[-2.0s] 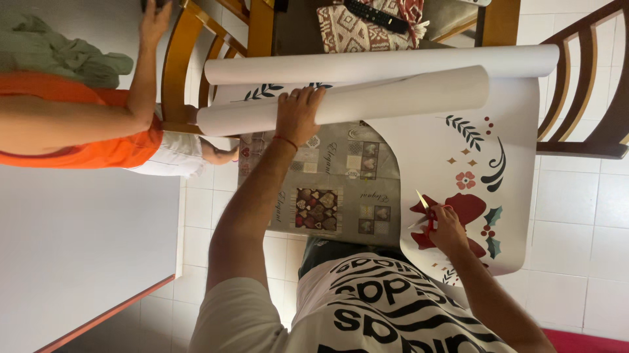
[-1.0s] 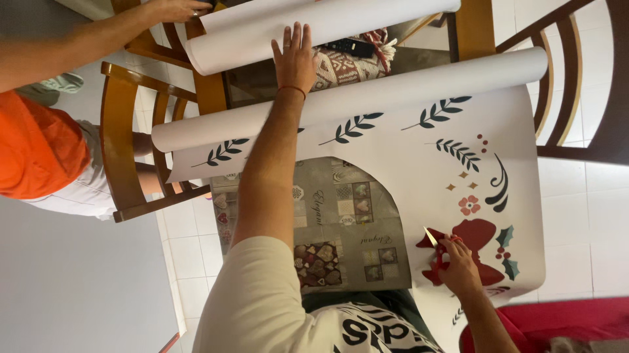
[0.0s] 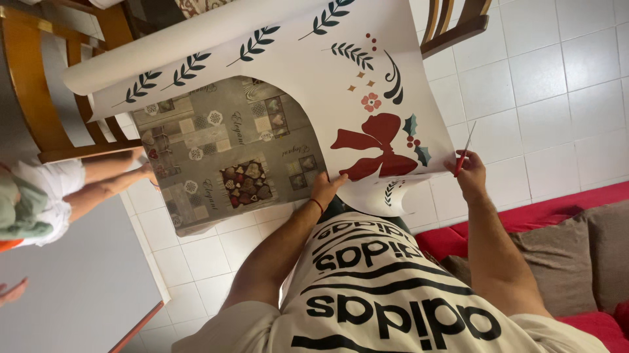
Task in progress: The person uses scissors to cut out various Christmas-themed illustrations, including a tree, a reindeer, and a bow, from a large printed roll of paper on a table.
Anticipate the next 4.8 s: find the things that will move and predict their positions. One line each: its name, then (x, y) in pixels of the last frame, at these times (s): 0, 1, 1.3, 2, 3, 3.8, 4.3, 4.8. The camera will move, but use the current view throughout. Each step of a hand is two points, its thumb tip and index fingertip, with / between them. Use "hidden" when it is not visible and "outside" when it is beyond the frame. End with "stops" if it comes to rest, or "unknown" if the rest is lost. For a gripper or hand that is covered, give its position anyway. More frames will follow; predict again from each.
red-handled scissors: (463, 157) (445, 95) (435, 101) (423, 105) (411, 93) (388, 91) (380, 90) (366, 89)
large printed paper roll: (226, 27) (266, 24) (314, 19) (338, 33) (326, 17) stops
paper piece with red bow illustration: (381, 149) (347, 163) (315, 179) (309, 185) (326, 173) stops
left hand: (351, 176)/(342, 178) (314, 182)/(308, 185) (284, 201)/(277, 203) (387, 136)/(366, 114) (405, 130)/(404, 136) (398, 129)/(393, 127) stops
right hand: (442, 162)/(458, 150) (447, 112)/(450, 97) (433, 117)/(437, 107) (420, 119)/(422, 109) (414, 105)/(416, 98) (387, 101)/(395, 97) (381, 103)/(386, 96) (366, 102)/(370, 92)

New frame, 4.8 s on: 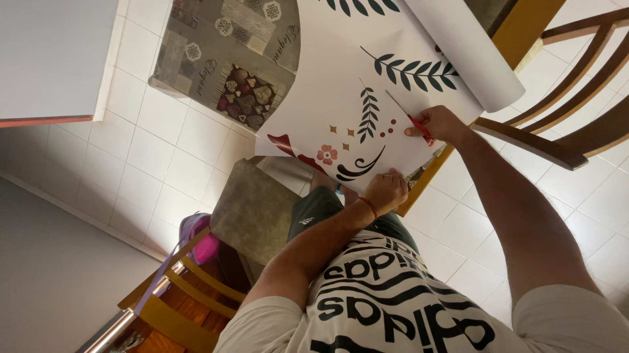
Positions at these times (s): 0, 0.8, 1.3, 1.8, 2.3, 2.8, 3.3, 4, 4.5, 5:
red-handled scissors: (415, 123) (391, 91) (376, 75) (366, 67) (355, 58) (341, 47) (327, 35) (323, 52) (374, 88) hidden
paper piece with red bow illustration: (314, 157) (317, 155) (317, 155) (314, 154) (313, 155) (312, 155) (311, 157) (306, 163) (337, 181) (363, 139)
left hand: (403, 180)/(401, 173) (401, 185)/(400, 174) (402, 187)/(400, 176) (397, 186)/(396, 176) (396, 189)/(394, 178) (396, 190)/(392, 179) (394, 194)/(392, 183) (391, 197)/(387, 190) (320, 132)/(259, 101) outside/(281, 8)
right hand: (404, 134)/(414, 128) (382, 103)/(390, 100) (368, 88)/(379, 84) (359, 79)/(368, 75) (344, 70)/(359, 66) (329, 60)/(346, 54) (317, 49)/(333, 47) (315, 68)/(325, 58) (382, 111)/(365, 74) unknown

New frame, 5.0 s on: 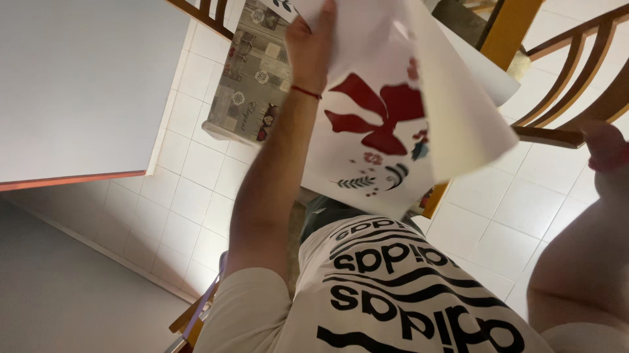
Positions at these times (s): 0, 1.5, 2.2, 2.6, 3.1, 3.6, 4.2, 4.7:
red-handled scissors: hidden (431, 136) (434, 107) (364, 156) (368, 187) (367, 180) stops
paper piece with red bow illustration: (385, 118) (388, 72) (378, 13) (369, 28) (391, 50) (387, 57) (386, 56) (383, 60)
left hand: (332, 8)/(321, 35) (292, 60)/(284, 63) outside/(271, 1) (281, 86)/(284, 96) (346, 141)/(342, 142) (344, 148)/(341, 149) (358, 165)/(354, 164) (360, 170)/(358, 170)

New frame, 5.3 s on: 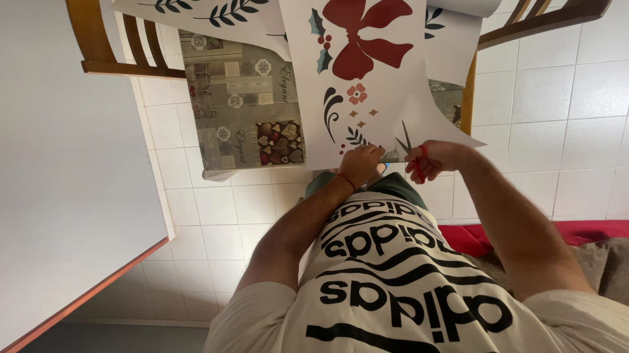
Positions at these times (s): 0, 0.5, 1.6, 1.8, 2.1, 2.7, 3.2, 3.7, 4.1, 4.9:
red-handled scissors: (413, 155) (402, 153) (401, 145) (402, 139) (405, 139) (410, 137) (405, 134) (404, 125) (407, 116) (404, 112)
paper piece with red bow illustration: (358, 36) (360, 47) (359, 65) (359, 63) (360, 60) (358, 60) (364, 64) (357, 73) (354, 81) (346, 82)
left hand: (378, 155)/(383, 152) (385, 162)/(389, 160) (336, 129)/(315, 125) (335, 143)/(325, 151) (335, 157)/(322, 166) (319, 158)/(319, 161) (319, 160)/(321, 162) (315, 171)/(316, 171) (307, 178)/(307, 179) (288, 177)/(287, 178)
right hand: (405, 161)/(404, 174) (398, 156)/(394, 164) (391, 149)/(393, 153) (392, 148)/(396, 151) (396, 146)/(399, 149) (397, 134)/(397, 142) (388, 139)/(388, 139) (390, 128)/(389, 132) (399, 110)/(399, 130) (395, 108)/(390, 124)

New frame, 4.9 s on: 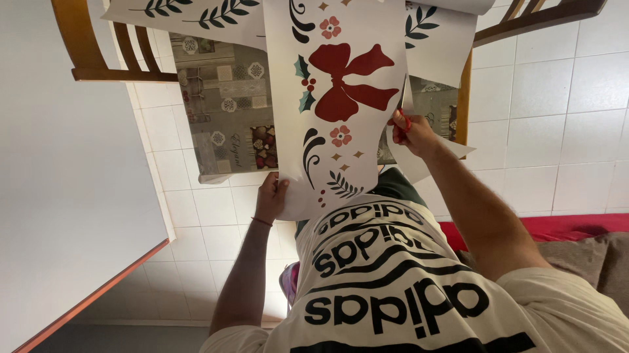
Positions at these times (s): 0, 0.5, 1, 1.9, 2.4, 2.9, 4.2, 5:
red-handled scissors: (401, 111) (386, 131) (389, 127) (388, 128) (385, 133) (382, 131) (373, 105) (482, 95)
paper piece with red bow illustration: (342, 81) (339, 89) (342, 98) (333, 109) (327, 121) (327, 123) (324, 127) (404, 108)
left hand: (286, 180)/(285, 180) (343, 158)/(320, 133) (359, 149)/(362, 138) (340, 165)/(343, 153) (329, 177)/(332, 165) (325, 179)/(331, 169) (329, 184)/(329, 173) outside
right hand: (393, 108)/(388, 123) (376, 128)/(378, 143) (377, 121)/(379, 137) (378, 122)/(387, 140) (376, 126)/(384, 144) (370, 123)/(381, 138) (352, 112)/(366, 116) (462, 126)/(453, 64)

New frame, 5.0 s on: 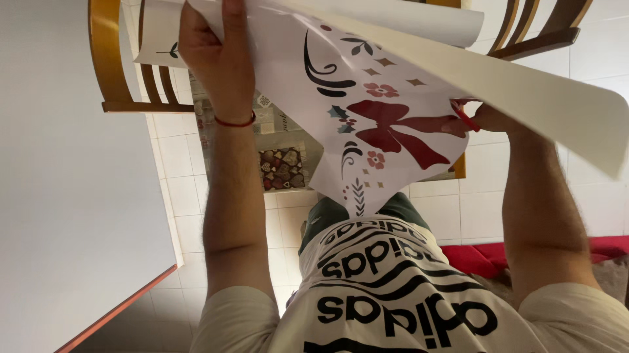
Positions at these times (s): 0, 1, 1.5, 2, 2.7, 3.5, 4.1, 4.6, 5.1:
red-handled scissors: (464, 117) (410, 135) (402, 156) (401, 141) (427, 113) (415, 129) (414, 125) (420, 115) (433, 103)
paper piece with red bow illustration: (383, 126) (393, 152) (377, 143) (369, 146) (362, 148) (359, 162) (359, 167) (357, 174) (347, 167)
left hand: outside/(230, 19) (417, 101)/(364, 87) (383, 27)/(332, 39) unknown
right hand: (449, 145)/(436, 90) (403, 156)/(398, 131) (394, 176)/(383, 152) (393, 166)/(391, 155) (411, 128)/(403, 119) (396, 137)/(392, 134) (402, 126)/(391, 135) (409, 111)/(397, 124) (420, 112)/(418, 124)

